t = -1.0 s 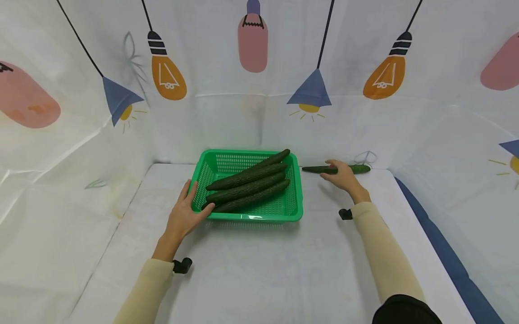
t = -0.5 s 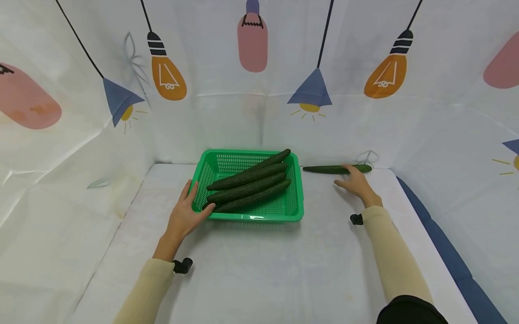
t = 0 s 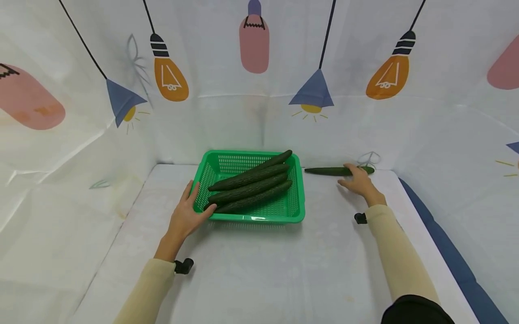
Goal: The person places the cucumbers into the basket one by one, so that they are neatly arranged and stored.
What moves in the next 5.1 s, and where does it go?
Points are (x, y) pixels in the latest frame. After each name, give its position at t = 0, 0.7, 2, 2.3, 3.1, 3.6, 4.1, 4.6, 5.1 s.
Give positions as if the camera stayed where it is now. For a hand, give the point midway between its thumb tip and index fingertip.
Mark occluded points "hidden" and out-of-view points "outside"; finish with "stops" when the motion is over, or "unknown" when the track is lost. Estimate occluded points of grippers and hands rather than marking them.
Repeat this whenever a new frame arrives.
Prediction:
dark green cucumber: (340, 171) (340, 177) (340, 190) (340, 190) (341, 177) (336, 173) (340, 169) (331, 165) (304, 166)
right hand: (346, 173) (352, 178) (359, 191) (359, 191) (360, 180) (355, 173) (362, 169) (352, 166) (324, 166)

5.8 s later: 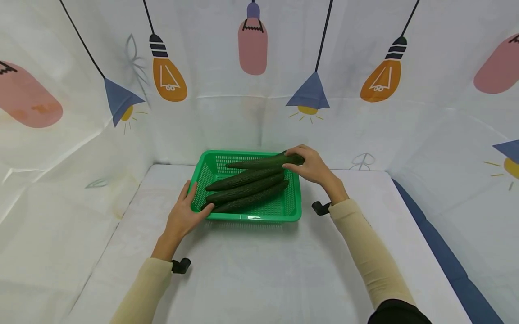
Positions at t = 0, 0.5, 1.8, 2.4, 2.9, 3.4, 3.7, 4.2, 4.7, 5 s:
dark green cucumber: (265, 163) (245, 163) (241, 183) (241, 183) (241, 186) (242, 193) (251, 205) stops
right hand: (285, 162) (264, 164) (250, 181) (247, 185) (246, 186) (249, 194) (251, 195) (250, 193) (253, 188) (253, 188)

